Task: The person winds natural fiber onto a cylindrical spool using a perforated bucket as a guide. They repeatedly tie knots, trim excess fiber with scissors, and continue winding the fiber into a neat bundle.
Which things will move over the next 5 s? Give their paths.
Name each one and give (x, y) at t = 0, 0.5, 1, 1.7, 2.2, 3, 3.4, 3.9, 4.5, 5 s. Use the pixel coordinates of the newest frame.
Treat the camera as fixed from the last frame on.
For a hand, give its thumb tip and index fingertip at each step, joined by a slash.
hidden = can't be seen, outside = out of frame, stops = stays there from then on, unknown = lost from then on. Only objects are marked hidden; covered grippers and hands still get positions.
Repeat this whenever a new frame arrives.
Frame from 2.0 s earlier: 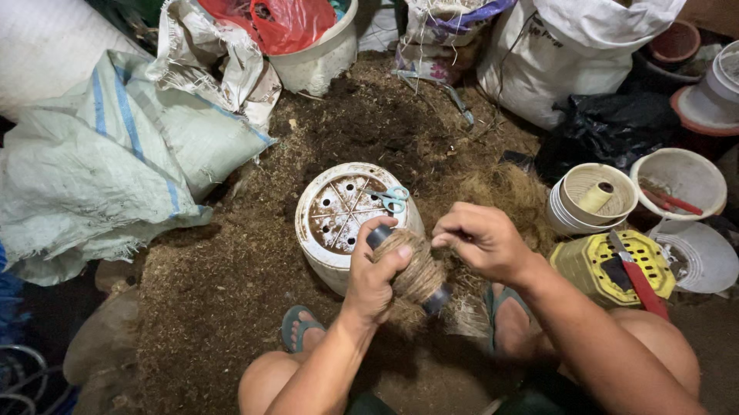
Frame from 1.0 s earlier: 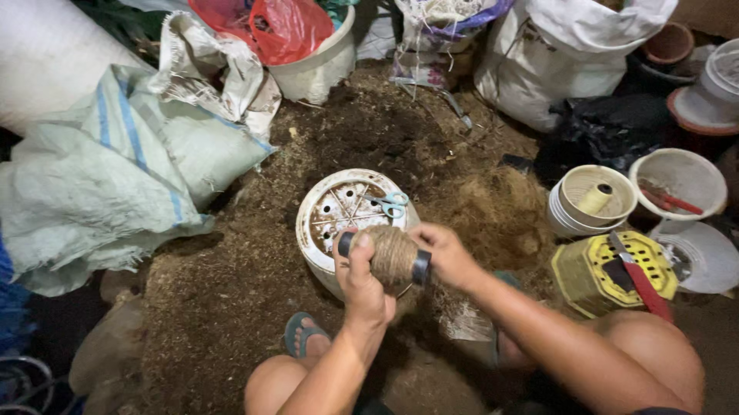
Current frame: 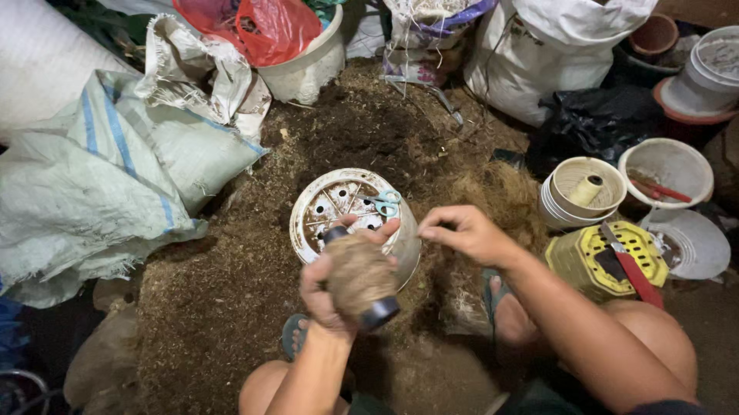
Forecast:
spool of brown twine with black core: (360, 277) (200, 267) (333, 241) (345, 235) (340, 228) (342, 238) stops
left hand: (324, 258)/(352, 216) (147, 263)/(194, 227) (297, 221)/(326, 204) (335, 219)/(316, 239) (354, 220)/(320, 216) (415, 236)/(418, 222) (410, 246)/(416, 240) (394, 251)/(396, 226) (422, 252)/(415, 229) (392, 242)/(396, 239)
right hand: (425, 236)/(418, 237) (462, 238)/(467, 222) (396, 250)/(387, 254) (406, 268)/(410, 266) (413, 254)/(418, 250) (413, 240)/(415, 237) (485, 211)/(490, 212) (474, 270)/(487, 270) (445, 247)/(446, 253) (427, 230)/(425, 238)

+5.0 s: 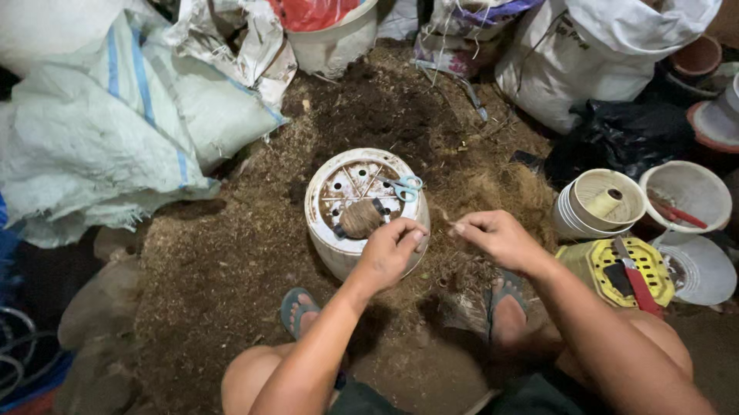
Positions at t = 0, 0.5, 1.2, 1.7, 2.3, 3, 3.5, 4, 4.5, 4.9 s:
left hand: (424, 235)/(426, 233) (422, 225)/(426, 230) (392, 213)/(402, 190) (422, 241)/(398, 191) (420, 225)/(422, 224) (415, 233)/(417, 236) (409, 235)/(410, 239) (401, 221)/(400, 224) (392, 214)/(393, 213) (400, 223)/(398, 220)
right hand: (459, 228)/(454, 236) (430, 255)/(444, 268) (446, 235)/(442, 233) (421, 255)/(423, 251) (434, 228)/(429, 220) (428, 235)/(420, 221) (418, 238)/(415, 232) (421, 207)/(422, 209) (402, 223)/(407, 221) (402, 214)/(412, 223)

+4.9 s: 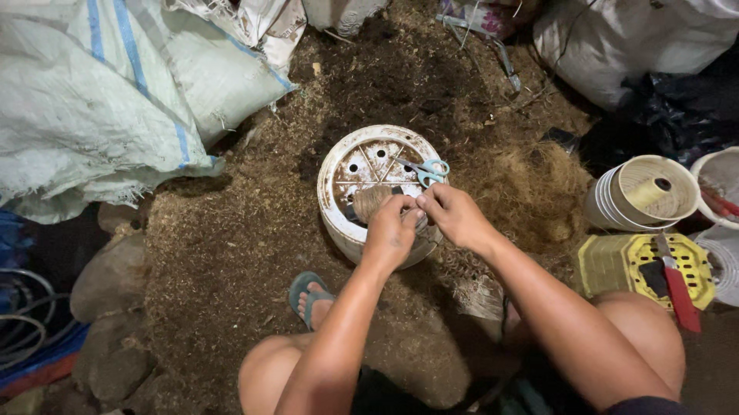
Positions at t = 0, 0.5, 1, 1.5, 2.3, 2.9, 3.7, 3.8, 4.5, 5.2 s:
left hand: (417, 210)/(413, 207) (410, 209)/(413, 210) (401, 200)/(398, 196) (410, 207)/(409, 203) (411, 212)/(408, 206) (409, 212)/(408, 212) (406, 212)/(407, 210) (406, 211)/(406, 210) (408, 217)/(410, 216) (413, 218)/(416, 222)
right hand: (419, 199)/(429, 209) (417, 210)/(414, 210) (411, 208)/(413, 211) (421, 203)/(418, 208) (424, 204)/(420, 205) (416, 208)/(416, 213) (419, 215)/(418, 211) stops

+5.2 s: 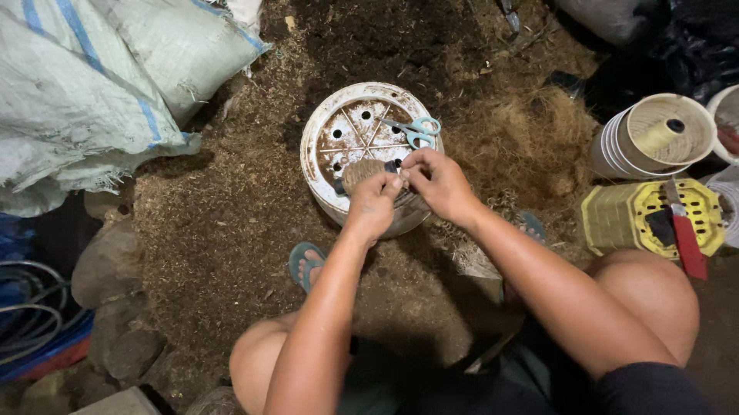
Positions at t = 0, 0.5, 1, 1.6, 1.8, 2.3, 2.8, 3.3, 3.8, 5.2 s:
left hand: (399, 179)/(403, 184) (393, 170)/(397, 171) (399, 175)/(400, 172) (402, 178)/(403, 178) (405, 177)/(404, 171) (420, 171)/(420, 166) (415, 171)/(413, 165) (422, 181)/(421, 182) (413, 194)/(417, 192) (420, 181)/(421, 178)
right hand: (407, 173)/(407, 169) (405, 178)/(402, 169) (418, 157)/(417, 158) (436, 144)/(435, 146) (430, 147)/(430, 148) (431, 155)/(427, 151) (426, 158)/(430, 165) (425, 187)/(430, 184) (438, 194)/(442, 196) (444, 174)/(445, 182)

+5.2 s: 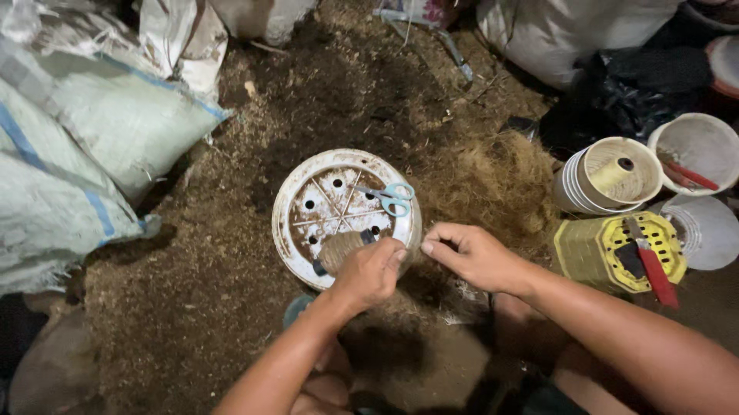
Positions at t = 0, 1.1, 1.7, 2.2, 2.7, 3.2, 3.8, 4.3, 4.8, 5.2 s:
light blue scissors: (390, 197) (390, 197) (390, 197) (390, 197) (390, 197) (390, 197) (390, 197) (390, 197) (390, 197) (372, 189)
left hand: (400, 255)/(400, 251) (427, 271)/(419, 271) (404, 246)/(406, 244) (408, 303)/(412, 301) (411, 302)/(416, 298) (412, 305)/(419, 298) (409, 264)/(410, 260) (408, 300)/(414, 294) (392, 249)/(398, 237) (373, 233)/(375, 229)
right hand: (424, 248)/(426, 254) (439, 253)/(443, 264) (425, 259)/(426, 229) (436, 309)/(452, 306) (435, 301)/(447, 305) (438, 311)/(444, 309) (428, 279)/(425, 247) (430, 304)/(445, 304) (429, 206)/(426, 198) (382, 201)/(382, 188)

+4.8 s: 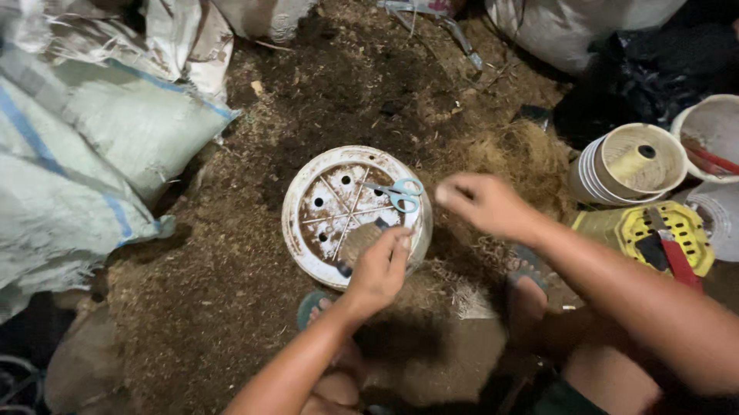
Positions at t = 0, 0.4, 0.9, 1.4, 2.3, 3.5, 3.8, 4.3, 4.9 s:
spool of brown twine with black core: (361, 244) (361, 244) (361, 244) (361, 244) (361, 244) (345, 219) (346, 234) (333, 230) (445, 331)
light blue scissors: (400, 194) (384, 186) (390, 184) (411, 280) (415, 248) (396, 222) stops
left hand: (405, 245)/(411, 234) (386, 230)/(388, 226) (364, 229)/(367, 228) (363, 232)/(371, 232) (374, 237)/(378, 231) (359, 254)/(332, 200) (342, 264)/(340, 211) (358, 265)/(305, 226) (440, 385)/(430, 297)
right hand: (442, 201)/(438, 194) (395, 198)/(395, 185) (402, 189)/(400, 182) (406, 288)/(402, 256) (410, 245)/(404, 219) (403, 261)/(387, 257) (386, 272)/(365, 246) (412, 303)/(422, 294) (427, 239)/(418, 235)

